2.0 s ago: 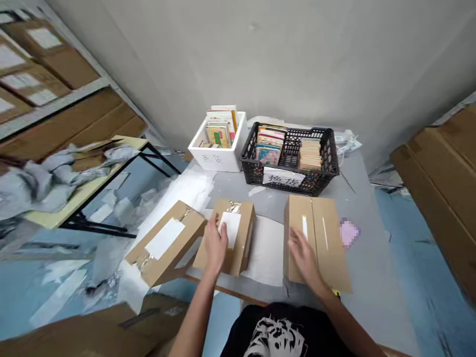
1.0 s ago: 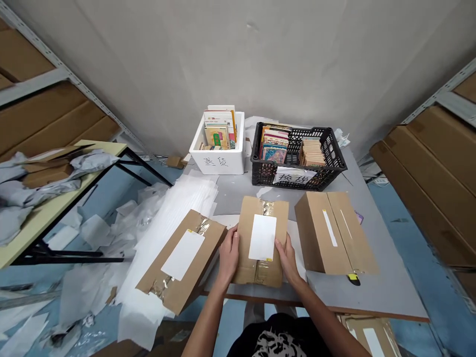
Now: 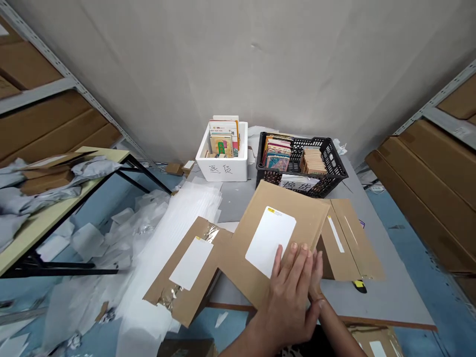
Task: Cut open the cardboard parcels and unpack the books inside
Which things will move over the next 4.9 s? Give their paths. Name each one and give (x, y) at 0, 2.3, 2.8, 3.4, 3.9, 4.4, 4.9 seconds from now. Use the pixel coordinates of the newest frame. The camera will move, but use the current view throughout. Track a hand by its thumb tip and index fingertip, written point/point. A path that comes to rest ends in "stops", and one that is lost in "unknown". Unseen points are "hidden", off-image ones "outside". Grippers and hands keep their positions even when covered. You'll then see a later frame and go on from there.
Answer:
taped cardboard parcel with white labels: (274, 243) (277, 244) (278, 233) (279, 249) (279, 240) (291, 234) (287, 241)

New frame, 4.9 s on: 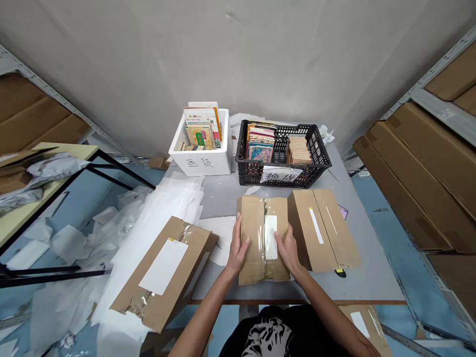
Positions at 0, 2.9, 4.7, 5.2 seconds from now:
taped cardboard parcel with white labels: (264, 239) (277, 227) stops
cardboard parcel with shiny crinkled tape: (165, 273) (204, 237) (213, 241) (219, 256)
left hand: (248, 237)/(240, 216) (215, 255)/(205, 227) (182, 262)/(184, 236) (184, 268)/(188, 254)
right hand: (276, 232)/(284, 220) (259, 222)/(251, 211) (238, 242)/(240, 226) (235, 246)/(242, 236)

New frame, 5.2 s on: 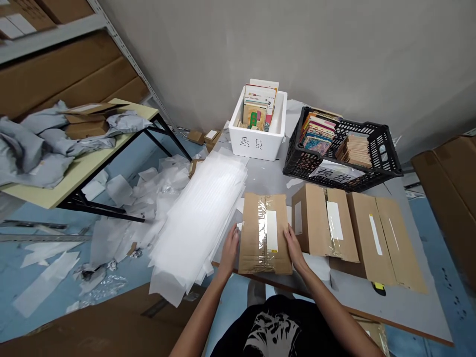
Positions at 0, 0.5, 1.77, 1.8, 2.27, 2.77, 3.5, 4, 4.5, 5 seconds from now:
cardboard parcel with shiny crinkled tape: (265, 234) (271, 224) (256, 218) (256, 218) (256, 218) (256, 218) (259, 222) (255, 222) (236, 213) (235, 215)
black and yellow utility knife: (379, 289) (379, 289) (379, 289) (379, 289) hidden hidden (318, 210) (283, 219) (267, 224) (282, 193)
left hand: (238, 234)/(236, 224) (246, 253)/(235, 224) (330, 226)/(324, 209) (344, 231)/(340, 215) (389, 256)/(388, 235) (390, 252)/(386, 230) (260, 200)/(236, 192) (255, 200)/(247, 193) (239, 190)/(237, 184) (238, 200)/(223, 191)
right hand: (285, 229)/(285, 221) (288, 249)/(293, 231) (424, 273)/(416, 264) (427, 275)/(417, 267) (378, 273)/(377, 268) unknown

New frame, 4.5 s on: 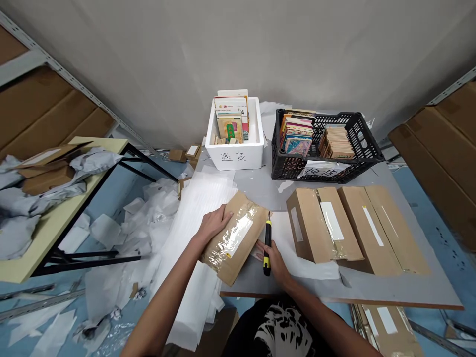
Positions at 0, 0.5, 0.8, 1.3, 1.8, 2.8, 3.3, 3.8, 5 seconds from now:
cardboard parcel with shiny crinkled tape: (235, 237) (234, 239) (231, 252) (229, 260) stops
black and yellow utility knife: (268, 246) (275, 210) (281, 215) (269, 219) (265, 224) (257, 229) (260, 235) (271, 243) (261, 246)
left hand: (232, 213)/(229, 206) (234, 225)/(216, 218) (218, 243)/(205, 240) (208, 258)/(197, 255) (208, 258)/(198, 255) (207, 259)/(196, 258) (206, 260)/(194, 259) (207, 259)/(194, 258) (203, 264)/(191, 262)
right hand: (266, 242)/(262, 240) (274, 207)/(268, 211) (276, 213)/(273, 221) (270, 214)/(258, 211) (263, 217)/(251, 217) (260, 223)/(248, 226) (264, 229)/(251, 231) (280, 238)/(264, 235) (267, 242)/(253, 241)

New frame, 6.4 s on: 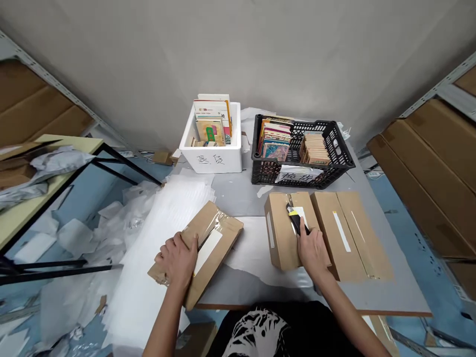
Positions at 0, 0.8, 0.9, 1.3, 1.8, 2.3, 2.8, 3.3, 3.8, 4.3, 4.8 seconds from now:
black and yellow utility knife: (297, 222) (303, 235) stops
left hand: (195, 235)/(180, 234) (199, 256)/(187, 233) (199, 256)/(187, 233) (199, 251)/(187, 231) (196, 250)/(189, 230) (190, 251)/(189, 229) (190, 261)/(189, 230) (196, 251)/(191, 230) (197, 248)/(197, 229) (193, 248)/(196, 234) (194, 248)/(196, 241)
right hand: (305, 236)/(303, 219) (209, 248)/(232, 227) (209, 248)/(232, 227) (213, 248)/(232, 228) (212, 248)/(232, 227) (209, 247)/(233, 226) (211, 246)/(232, 225) (214, 248)/(231, 226) (213, 246)/(232, 225) (210, 243)/(233, 223) (211, 242)/(232, 223)

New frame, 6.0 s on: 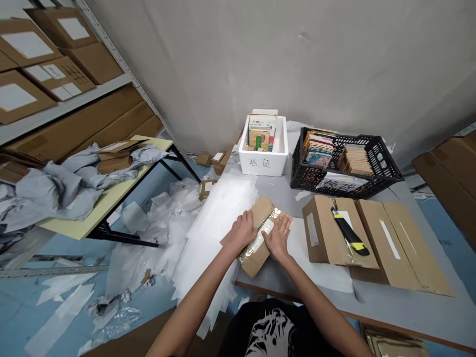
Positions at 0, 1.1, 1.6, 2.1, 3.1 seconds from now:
cardboard parcel with shiny crinkled tape: (257, 235) (276, 242) stops
black and yellow utility knife: (350, 233) (345, 216) (279, 233) (276, 223) (280, 282)
left hand: (255, 228)/(252, 212) (261, 230)/(253, 223) (260, 226)/(255, 214) stops
right hand: (264, 230)/(278, 217) (347, 224)/(355, 222) (279, 223)/(277, 219) (279, 225)/(280, 216) (293, 289)/(282, 287)

